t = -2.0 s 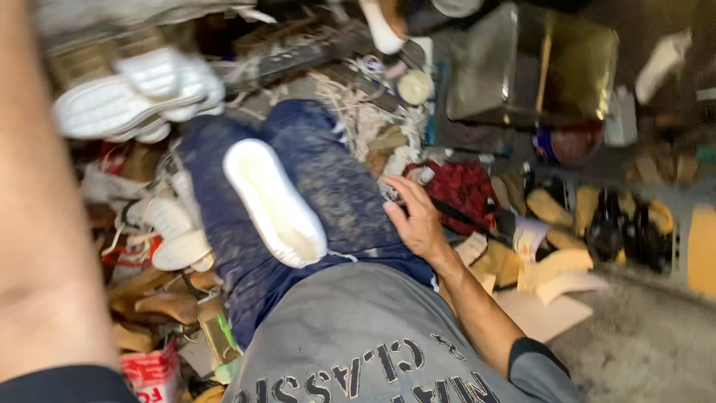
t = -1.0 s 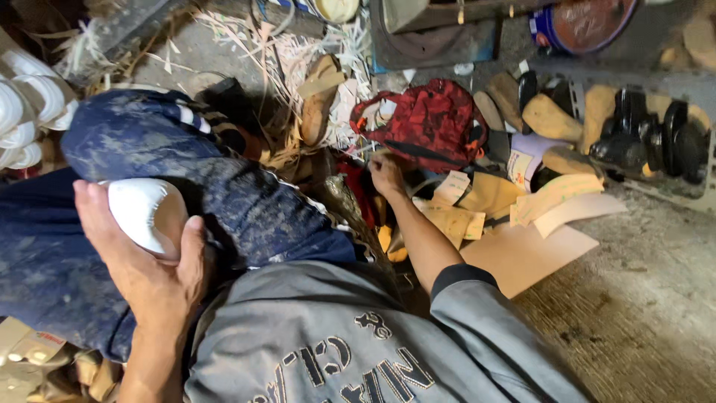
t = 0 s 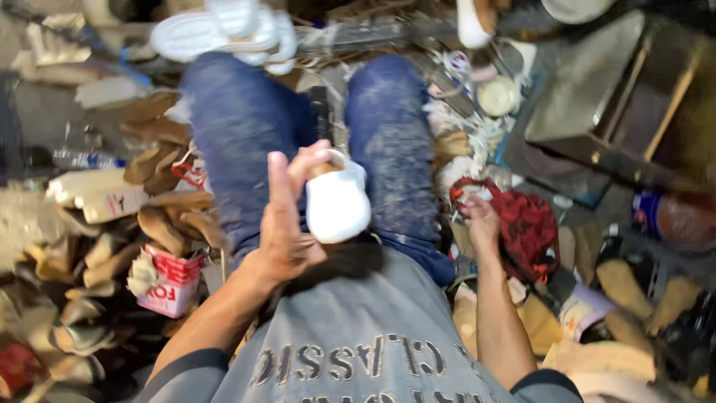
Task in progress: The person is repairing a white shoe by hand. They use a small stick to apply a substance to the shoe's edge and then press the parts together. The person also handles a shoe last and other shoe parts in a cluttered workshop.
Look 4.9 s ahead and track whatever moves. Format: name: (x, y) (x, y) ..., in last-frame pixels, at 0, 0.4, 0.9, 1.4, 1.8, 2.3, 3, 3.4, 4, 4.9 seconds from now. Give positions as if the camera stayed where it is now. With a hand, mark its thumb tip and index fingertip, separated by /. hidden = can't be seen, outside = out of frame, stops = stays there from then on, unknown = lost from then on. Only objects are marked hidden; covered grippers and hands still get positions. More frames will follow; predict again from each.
white shoe on a wooden last: (336, 199) (309, 179) (355, 159) (339, 154) (362, 145) (354, 139) (387, 133) (412, 147) (357, 152) (322, 142)
rectangular metal tin with green wrapping: (215, 275) (215, 275) (215, 275) (215, 275) (220, 293) (171, 337) (197, 315) stops
left hand: (360, 229)/(273, 158) (314, 206)/(271, 146) (201, 260)/(213, 264) (202, 278)/(205, 278) (234, 268)/(221, 261) (182, 336)/(158, 363) (247, 301)/(250, 304) (257, 257)/(253, 250) (266, 261)/(265, 259) (251, 249)/(262, 246)
right hand: (464, 210)/(468, 195) (418, 175)/(425, 151) (351, 160)/(361, 125) (324, 156)/(327, 125) (349, 147)/(349, 119) (340, 145)/(339, 115) (370, 149)/(374, 127) (395, 167)/(384, 137) (312, 151)/(321, 111) (280, 163)/(271, 115)

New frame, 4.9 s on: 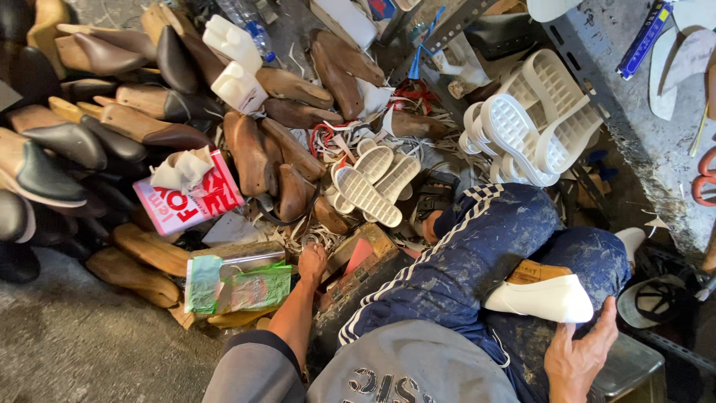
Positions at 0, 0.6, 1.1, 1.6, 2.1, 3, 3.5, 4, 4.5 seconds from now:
white shoe on a wooden last: (541, 294) (529, 286) (511, 291) (511, 291) (520, 297) (556, 315) (567, 317) (590, 318) (639, 314)
left hand: (320, 250)/(324, 252) (311, 241)/(314, 240) (357, 229)/(346, 212) (586, 379)/(621, 310) (564, 356)/(615, 323) (568, 341)/(604, 300) (566, 343)/(602, 300) (581, 347)/(614, 302) (695, 254)/(712, 196)
right hand: (572, 323)/(616, 305) (569, 333)/(611, 320) (573, 355)/(616, 346) (578, 361)/(615, 353) (642, 374)/(643, 370) outside outside outside outside

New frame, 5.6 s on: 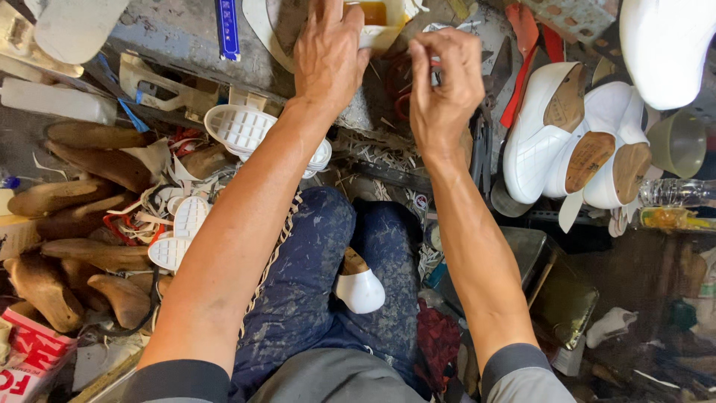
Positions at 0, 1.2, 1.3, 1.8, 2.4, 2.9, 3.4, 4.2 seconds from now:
white shoe on a wooden last: (358, 283) outside outside outside stops
left hand: (366, 58)/(353, 35) outside outside outside outside stops
right hand: (422, 48)/(424, 49) outside outside outside outside outside outside outside

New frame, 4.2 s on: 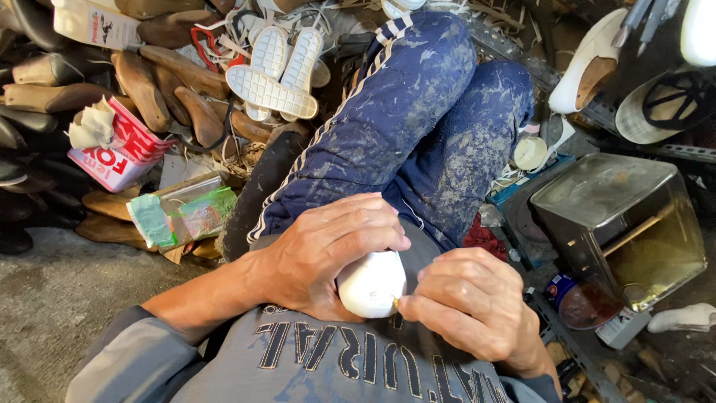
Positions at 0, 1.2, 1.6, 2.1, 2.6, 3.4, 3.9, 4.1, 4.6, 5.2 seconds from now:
white shoe on a wooden last: (370, 276) (368, 275) (370, 274) (371, 275) (368, 273) (367, 276) (369, 278) (367, 276) (452, 212) (455, 161)
small yellowish stick: (396, 302) (392, 294) (395, 293) (398, 297) (390, 294) (393, 295) (410, 308) (403, 295) (514, 262) (486, 191)
left hand: (389, 311)/(403, 249) (387, 308)/(402, 249) (390, 308)/(401, 246) (389, 309)/(402, 246) (388, 311)/(401, 247) (386, 311)/(401, 247) (385, 312)/(400, 247) (386, 311)/(400, 248) (480, 241)/(453, 173) (460, 194)/(463, 145)
right hand: (414, 310)/(404, 305) (396, 313)/(399, 292) (400, 299)/(411, 290) (399, 310)/(406, 300) (401, 307)/(403, 289) (401, 308)/(407, 290) (411, 316)/(419, 299) (409, 306)/(418, 291) (526, 274)/(521, 270) (495, 196)/(490, 197)

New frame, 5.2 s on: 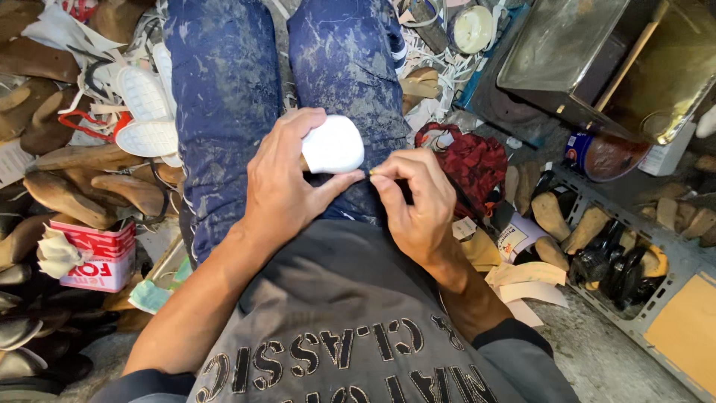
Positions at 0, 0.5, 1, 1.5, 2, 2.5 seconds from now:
small yellowish stick: (370, 174) (354, 160) (342, 146) (346, 157) (348, 144) (352, 145)
right hand: (380, 176)/(380, 175) (357, 165)/(360, 160) (348, 156)/(351, 154) (351, 165)/(355, 162) (351, 149)/(357, 152) (360, 147)/(364, 142)

